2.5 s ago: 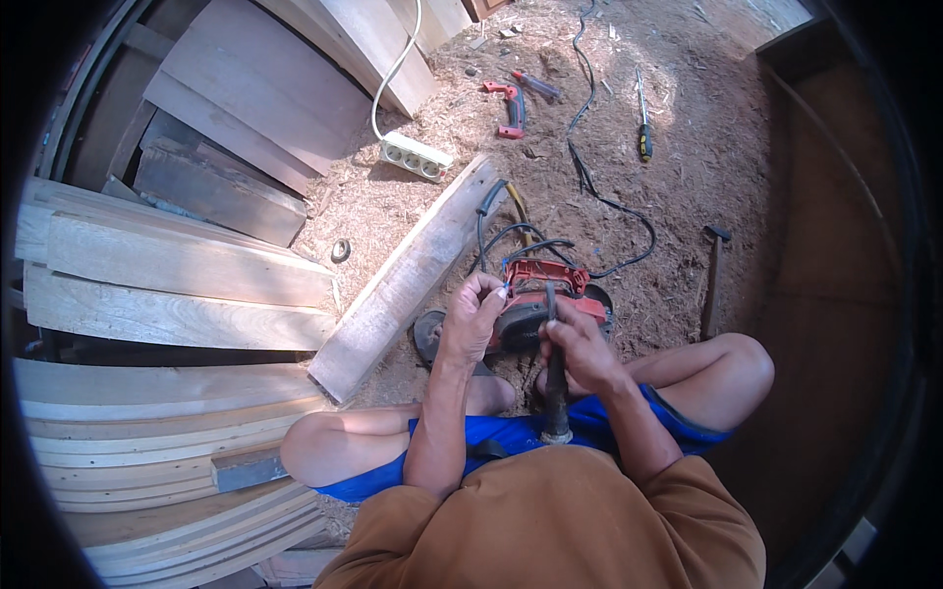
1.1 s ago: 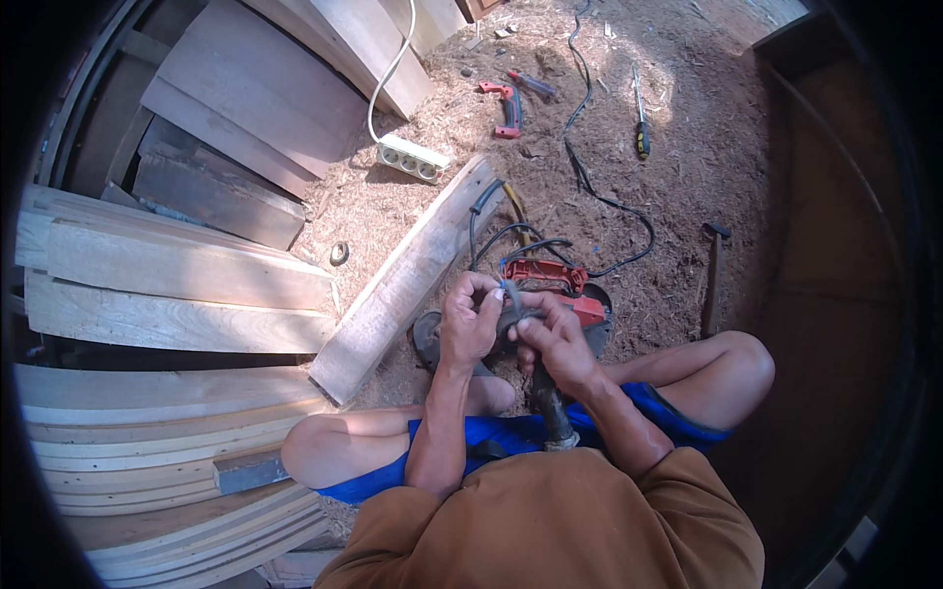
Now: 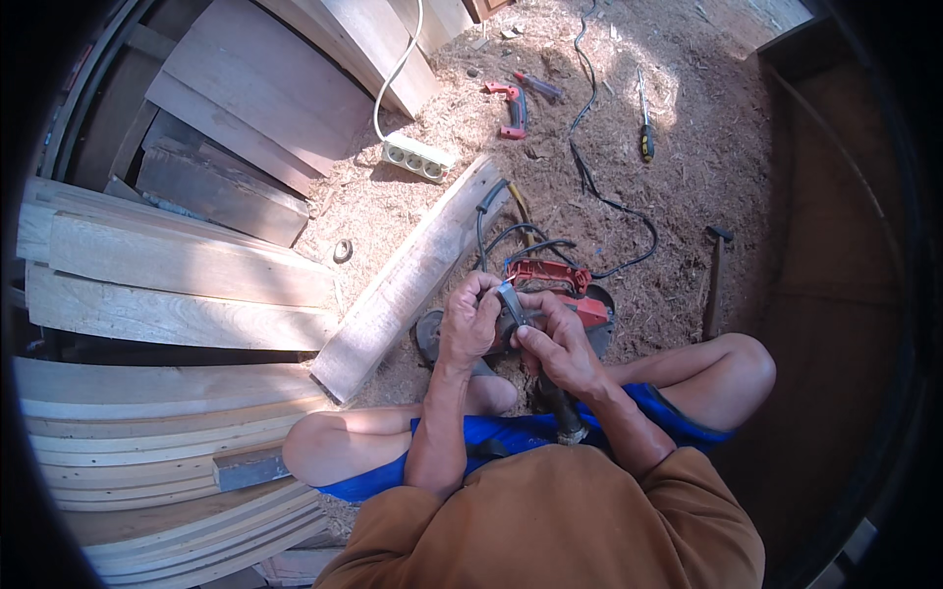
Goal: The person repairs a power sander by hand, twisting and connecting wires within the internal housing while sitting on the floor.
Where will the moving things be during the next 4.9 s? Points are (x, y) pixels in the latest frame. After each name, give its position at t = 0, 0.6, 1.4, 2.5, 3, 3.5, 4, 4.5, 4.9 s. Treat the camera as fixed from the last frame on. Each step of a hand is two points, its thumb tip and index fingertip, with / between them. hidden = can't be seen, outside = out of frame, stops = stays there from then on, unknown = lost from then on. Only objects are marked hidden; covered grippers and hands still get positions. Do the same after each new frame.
chisel with dark handle: (542, 368) (551, 368) (551, 368) (542, 368) (565, 352) (564, 337) (556, 361) (538, 368) (539, 368)
left hand: (496, 289)/(501, 292) (502, 288)/(508, 292) (504, 290)/(508, 297) (501, 289)/(500, 295) (509, 292)/(505, 296) (531, 309)/(534, 311) (514, 295)/(514, 296) stops
right hand: (522, 330)/(515, 302) (531, 326)/(524, 300) (530, 327)/(523, 303) (522, 328)/(516, 307) (543, 302)/(539, 287) (541, 290)/(539, 297) (544, 318)/(534, 304) (520, 329)/(509, 323) (521, 322)/(509, 323)

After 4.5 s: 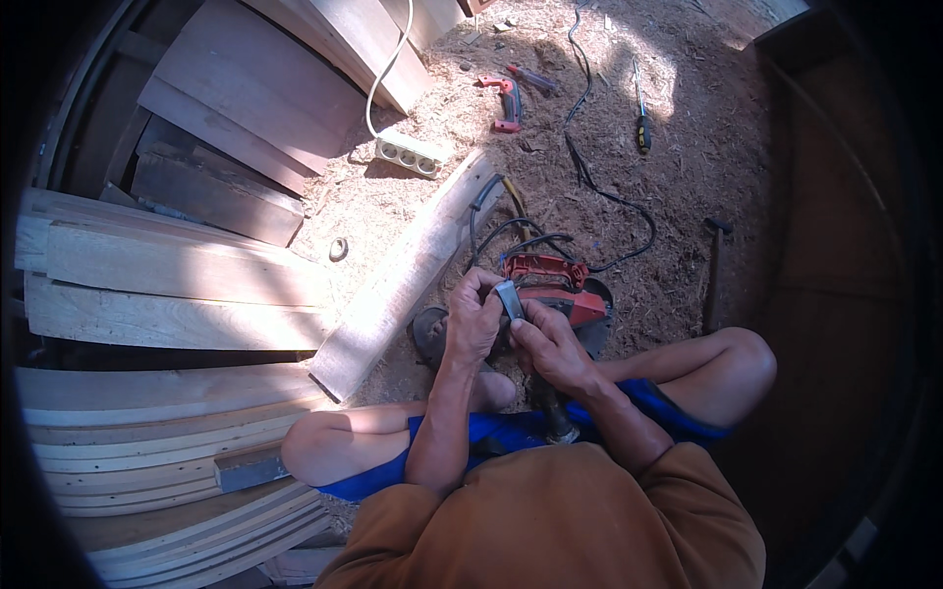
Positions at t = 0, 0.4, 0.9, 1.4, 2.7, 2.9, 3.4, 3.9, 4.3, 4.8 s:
chisel with dark handle: (535, 365) (536, 365) (547, 364) (543, 370) (568, 337) (563, 332) (552, 357) (533, 363) stops
left hand: (502, 288)/(503, 287) (504, 288)/(505, 287) (506, 290)/(505, 292) (504, 286)/(502, 289) (510, 291)/(517, 298) (515, 296)/(520, 302) (499, 284)/(501, 287) (494, 280)/(496, 283) stops
right hand: (516, 326)/(505, 320) (516, 319)/(505, 320) (530, 311)/(516, 309) (523, 318)/(516, 330) (538, 281)/(531, 280) (530, 282)/(526, 285) (537, 301)/(524, 293) (512, 315)/(499, 289) stops

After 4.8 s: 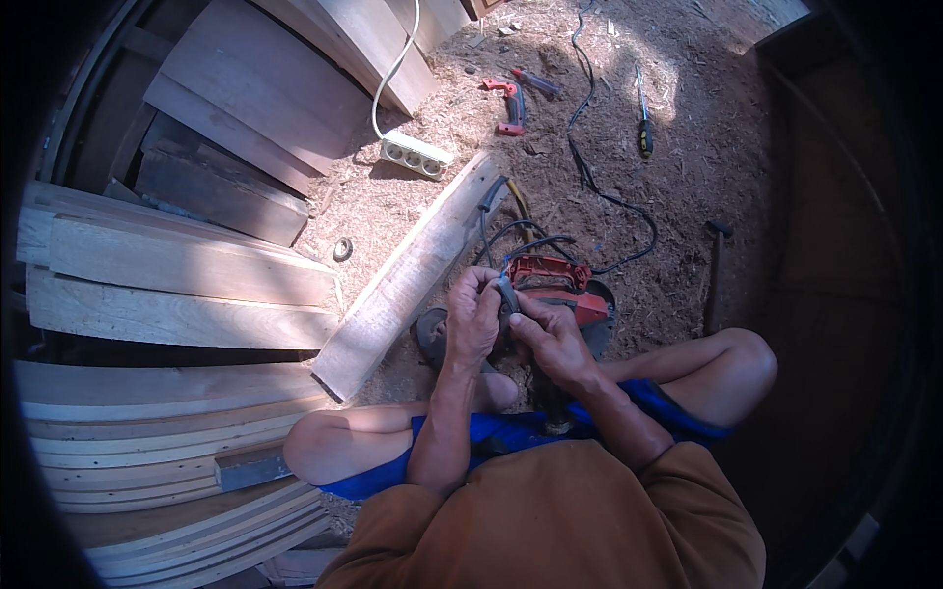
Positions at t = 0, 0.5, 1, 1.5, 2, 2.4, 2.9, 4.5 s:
chisel with dark handle: (533, 359) (537, 359) (567, 349) (557, 305) (556, 303) (555, 316) (559, 303) (570, 312)
left hand: (497, 281)/(501, 281) (498, 286)/(499, 287) (510, 286)/(511, 292) (514, 299)/(513, 300) stops
right hand: (512, 319)/(498, 292) (516, 320)/(499, 294) (550, 288)/(537, 277) (526, 298)/(529, 288) (529, 294)/(535, 284) (528, 289)/(523, 295) (524, 295)/(523, 288) (535, 290)/(530, 280)

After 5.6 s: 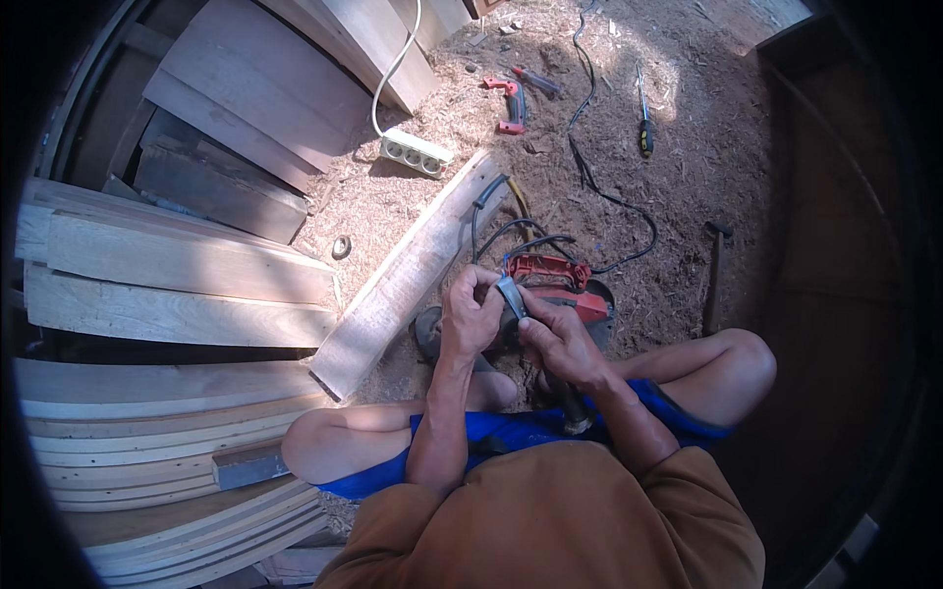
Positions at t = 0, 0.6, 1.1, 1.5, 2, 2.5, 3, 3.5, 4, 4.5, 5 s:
chisel with dark handle: (545, 358) (550, 359) (545, 361) (545, 360) (549, 361) (557, 358) (551, 299) (545, 302) (546, 302) (555, 312) (564, 306)
right hand: (525, 325)/(511, 285) (532, 318)/(516, 285) (526, 323)/(507, 287) (525, 320)/(506, 291) (529, 319)/(508, 291) (536, 315)/(516, 297) (525, 299)/(529, 285) (521, 304)/(530, 291) (522, 298)/(530, 284) (522, 289)/(524, 293) (524, 286)/(521, 286)

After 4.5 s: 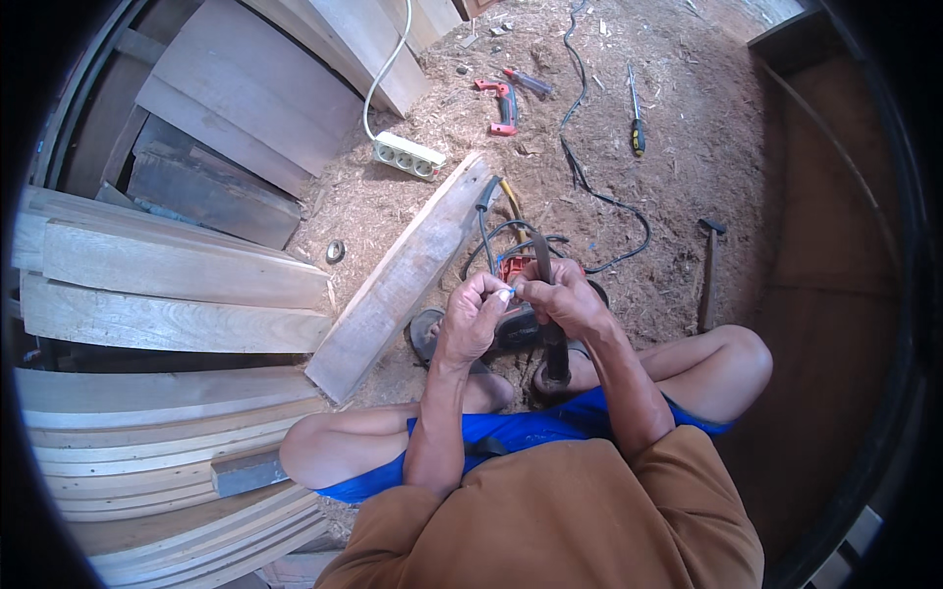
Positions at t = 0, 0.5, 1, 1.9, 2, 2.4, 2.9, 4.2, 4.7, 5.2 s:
right hand: (520, 290)/(521, 293) (522, 287)/(518, 287) (519, 297)/(526, 279) (527, 284)/(522, 283) (527, 286)/(529, 285) (522, 297)/(527, 275) stops

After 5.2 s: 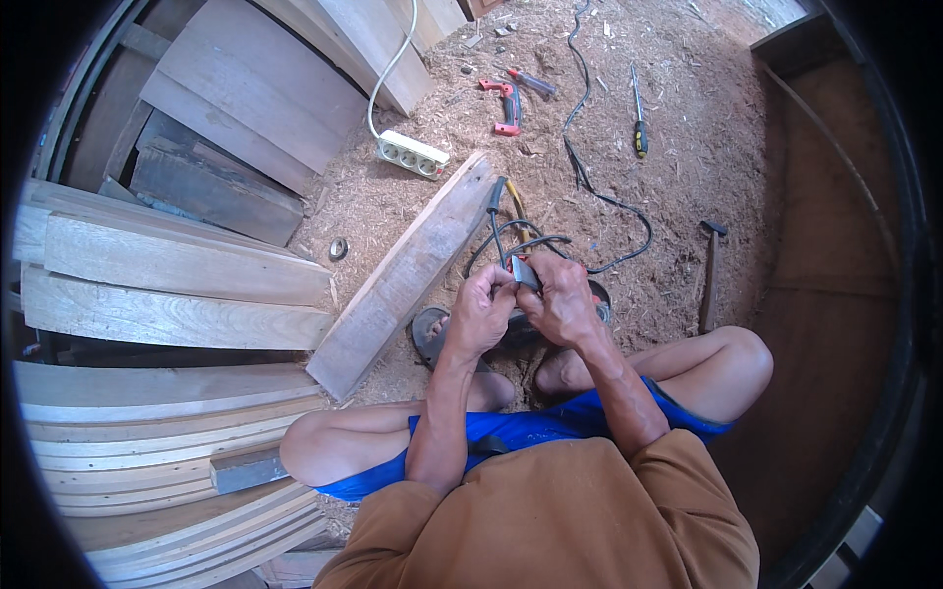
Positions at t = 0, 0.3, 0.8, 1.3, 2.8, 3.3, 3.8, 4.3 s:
chisel with dark handle: (550, 299) (562, 311) (547, 357) stops
black power cord with exposed wires: (498, 244) (505, 247) (492, 242) (489, 243) (482, 244) stops
left hand: (515, 284)/(518, 288) (517, 290)/(517, 295) (493, 273)/(490, 273) (498, 276)/(500, 280) stops
right hand: (522, 288)/(530, 275) (528, 292)/(530, 284) (538, 322)/(525, 298) (517, 318)/(513, 278) (522, 318)/(507, 285) stops

